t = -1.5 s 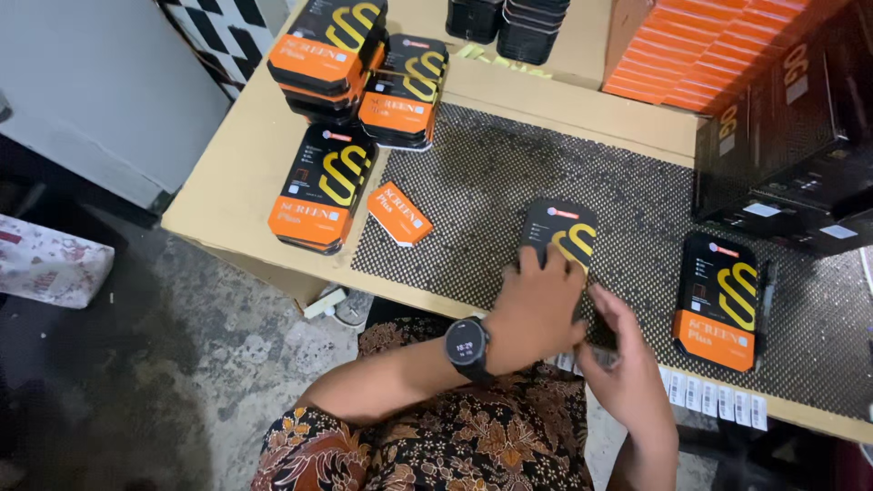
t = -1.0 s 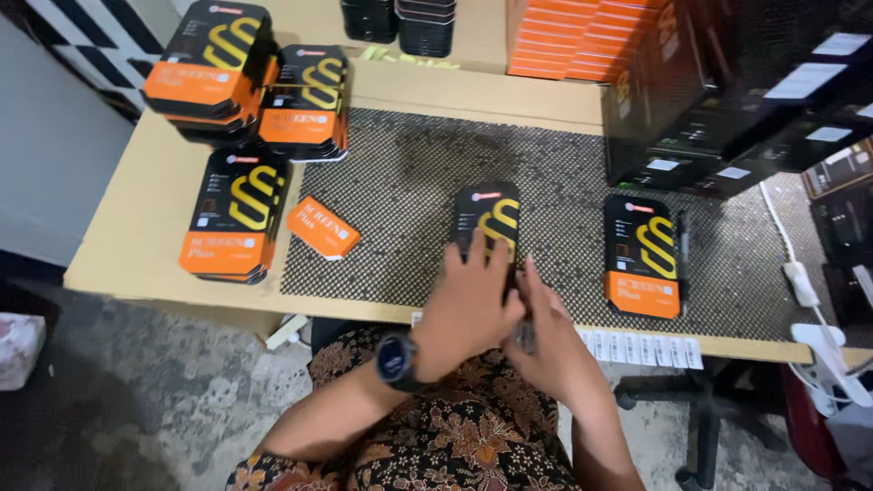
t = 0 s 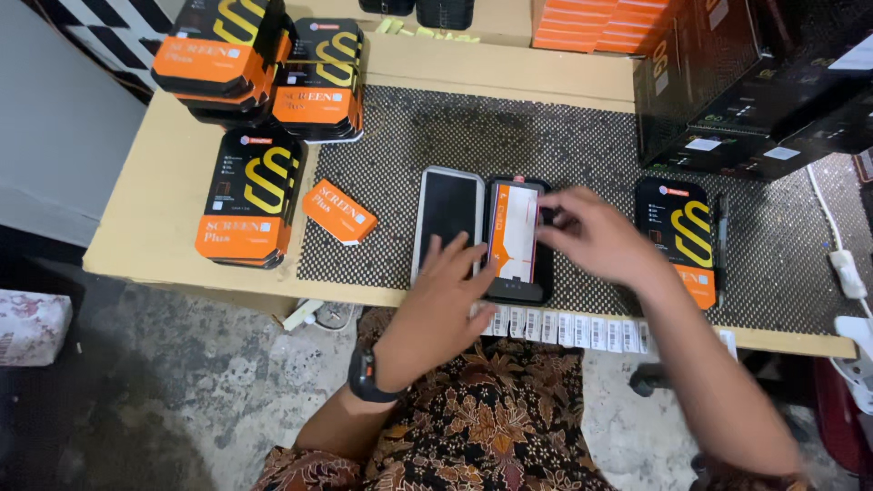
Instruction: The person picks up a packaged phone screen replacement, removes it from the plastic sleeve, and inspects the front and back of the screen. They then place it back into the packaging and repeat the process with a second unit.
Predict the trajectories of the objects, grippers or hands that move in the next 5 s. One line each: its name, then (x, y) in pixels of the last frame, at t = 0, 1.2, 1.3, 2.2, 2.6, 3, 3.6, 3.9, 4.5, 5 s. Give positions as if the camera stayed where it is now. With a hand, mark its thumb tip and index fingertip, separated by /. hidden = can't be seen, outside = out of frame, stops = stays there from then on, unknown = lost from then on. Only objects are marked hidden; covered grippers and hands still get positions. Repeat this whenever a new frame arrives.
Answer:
white and orange insert card: (514, 233) (445, 233) stops
phone LCD screen with orange backing: (516, 286) (513, 242) (514, 242) (528, 208) (518, 210) (513, 208) (540, 254) (530, 262) (513, 265) (525, 273)
left hand: (494, 312)/(499, 275) (472, 291)/(479, 269) (480, 294)/(479, 272) (505, 305)/(486, 241) (506, 301)/(510, 285) (511, 307)/(508, 292) (475, 328)/(473, 324) (455, 296)/(467, 265) (432, 280)/(437, 235) (441, 288)/(457, 256)
right hand: (542, 241)/(537, 208) (541, 203)/(546, 193) (526, 202)/(547, 197) (588, 147)/(582, 128) (578, 152)/(584, 135) (525, 248)/(531, 269) (685, 343)/(679, 343) (643, 345)/(639, 345) (598, 357)/(596, 351) (631, 323)/(629, 316)

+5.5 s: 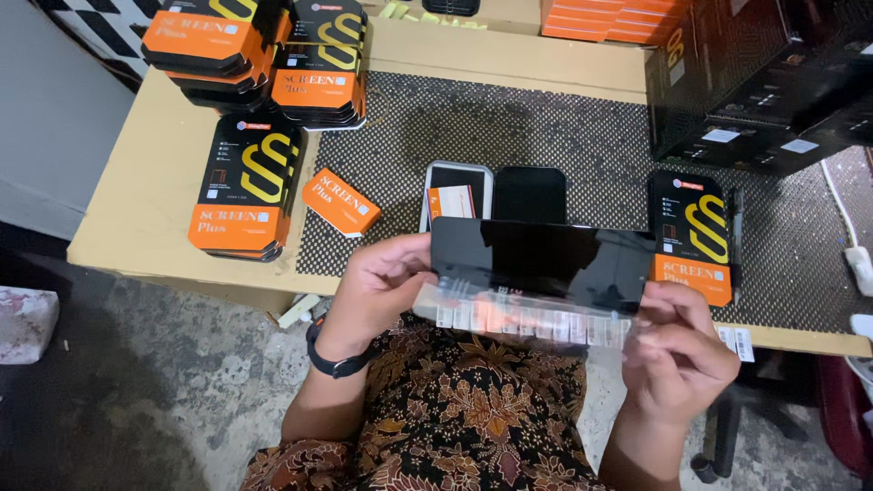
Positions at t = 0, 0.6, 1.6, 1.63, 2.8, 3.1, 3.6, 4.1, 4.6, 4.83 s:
phone LCD screen with orange backing: (542, 266) (533, 270) (533, 307) (532, 307) (517, 291) (534, 281) (562, 256) (565, 271) (559, 260) (549, 194)
left hand: (439, 285)/(447, 244) (439, 292)/(449, 254) (444, 277)/(466, 289) (444, 273)/(463, 289) (444, 248)/(448, 271) (456, 255)/(476, 270) (480, 251)/(449, 272) (486, 262)/(452, 279) (473, 274)/(488, 280) (491, 270)/(493, 246)
right hand: (645, 353)/(644, 340) (638, 315)/(638, 316) (635, 340)/(630, 338) (637, 339)/(633, 336) (625, 331)/(621, 324) (632, 284)/(632, 273) (672, 234)/(677, 231) (682, 228)/(692, 225) (700, 262)/(703, 267) (589, 336)/(589, 285)

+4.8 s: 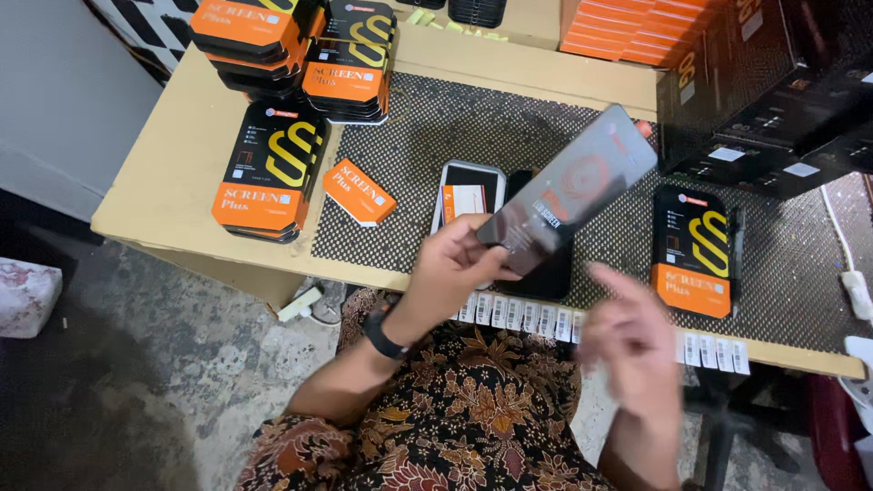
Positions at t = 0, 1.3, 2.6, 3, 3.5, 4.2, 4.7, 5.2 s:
phone LCD screen with orange backing: (566, 194) (589, 231) (571, 216) (600, 247) stops
left hand: (505, 263)/(509, 241) (530, 308)/(526, 275) (536, 298)/(531, 265) (550, 321)/(549, 287) stops
right hand: (597, 332)/(599, 282) (626, 234)/(614, 236) (590, 265)/(562, 267) (624, 235)/(626, 217) (637, 232)/(634, 185) (669, 218)/(656, 167) (676, 219)/(644, 181) (651, 220)/(638, 197)

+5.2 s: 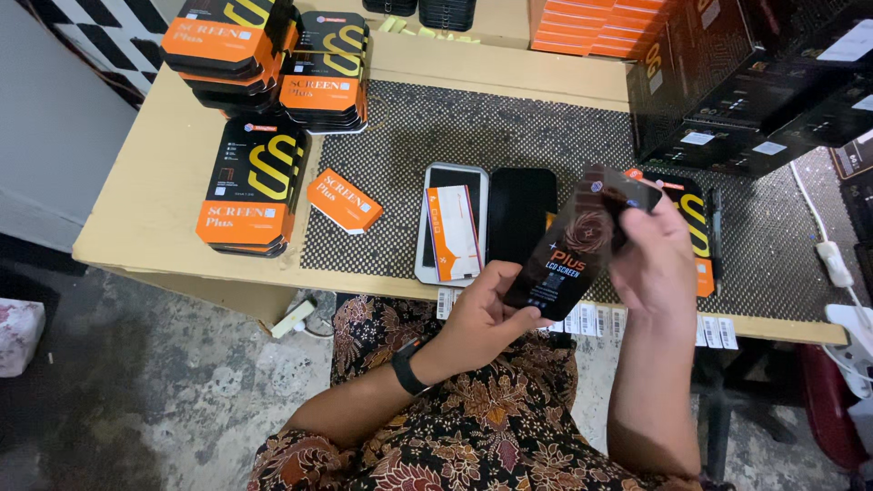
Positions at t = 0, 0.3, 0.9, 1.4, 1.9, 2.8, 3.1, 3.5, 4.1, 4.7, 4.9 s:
phone LCD screen with orange backing: (582, 244) (569, 235) (556, 222) (516, 227) (454, 210) (451, 166) (464, 120) (472, 103) (476, 126) (509, 167) (525, 184)
left hand: (537, 316)/(534, 288) (531, 311)/(527, 281) (524, 306)/(519, 277) (511, 310)/(489, 228) (450, 272)/(484, 227) (457, 232)/(483, 178) (466, 218)/(505, 133) (474, 197)/(516, 119) (484, 220)/(515, 143) (505, 280)/(540, 217) (521, 291)/(544, 257)
right hand: (630, 210)/(615, 189) (637, 201)/(611, 173) (665, 235)/(610, 213) (515, 307)/(506, 290) (491, 328)/(499, 276) (490, 377)/(468, 353) (524, 356)/(524, 308) (497, 358)/(498, 332) (501, 347)/(499, 326) (580, 275)/(556, 272) (622, 222)/(583, 229)

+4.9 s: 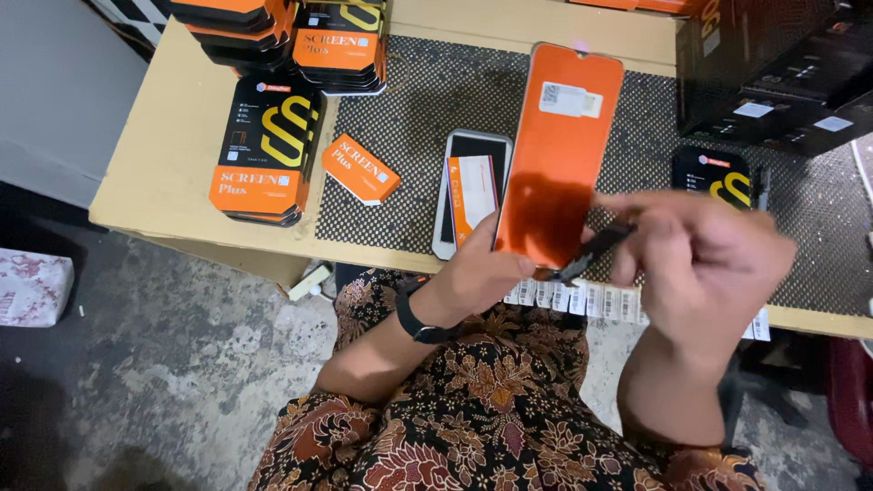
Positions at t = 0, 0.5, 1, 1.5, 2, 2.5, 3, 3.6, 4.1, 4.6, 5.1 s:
phone LCD screen with orange backing: (558, 157) (597, 178) (608, 199) (546, 179) (527, 178) (507, 153) (515, 159) (521, 165) stops
left hand: (546, 274)/(572, 238) (577, 304)/(611, 276) (577, 327)/(615, 307) (545, 275)/(566, 231) (541, 243)/(557, 209) (483, 300)/(551, 215) (490, 308)/(561, 215) (505, 255)/(559, 201) (506, 239)/(557, 200) (518, 233)/(556, 197) (534, 236)/(565, 208)
right hand: (668, 204)/(622, 210) (676, 233)/(686, 134) (602, 319)/(657, 224) (570, 299)/(612, 213) (549, 288)/(587, 192) (554, 297)/(562, 286) (563, 343)/(564, 309) (580, 305)/(567, 300) (569, 293)/(563, 288) (564, 289)/(549, 272) (574, 270)/(562, 263)

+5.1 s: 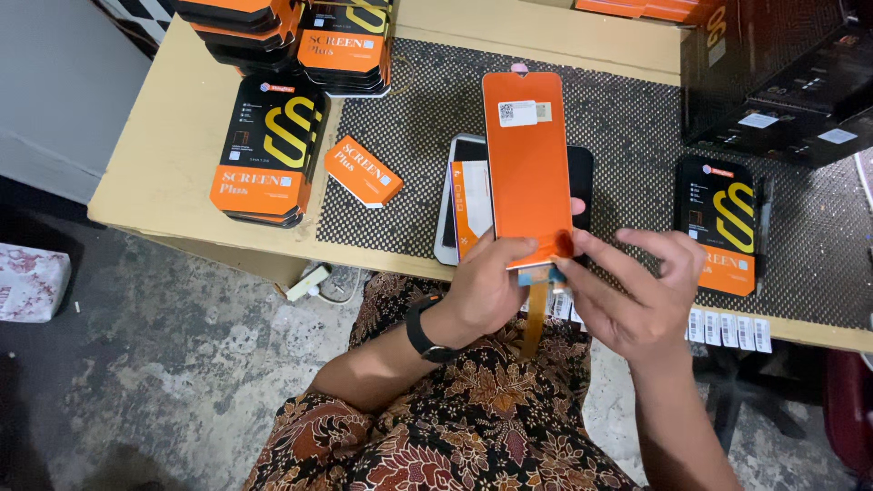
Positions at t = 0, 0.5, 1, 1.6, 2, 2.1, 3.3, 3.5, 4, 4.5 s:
phone LCD screen with orange backing: (528, 169) (537, 176) (567, 191) (572, 215) (564, 221) (572, 233) (554, 255) (554, 256) (551, 257) (542, 256)
small white barcode sticker: (762, 336) (762, 336) (762, 336) (762, 336) (762, 336) (762, 336) (762, 336) (782, 347) (553, 285) (547, 285)
left hand: (536, 244)/(568, 217) (554, 256)/(581, 231) (548, 244)/(594, 236) (530, 217)/(585, 247) (521, 221)/(594, 256) (533, 232)/(600, 257) (558, 235)/(589, 228) (561, 239)/(589, 237) (555, 251)/(583, 231) (548, 263)/(577, 237)
right hand: (576, 279)/(563, 271) (568, 286)/(558, 285) (576, 296)/(576, 277) (582, 283)/(619, 280) (657, 140)/(732, 152) (683, 122)/(760, 120) (774, 389)/(750, 360) (798, 390)/(769, 370) (542, 298)/(564, 288) (532, 297)/(555, 294)

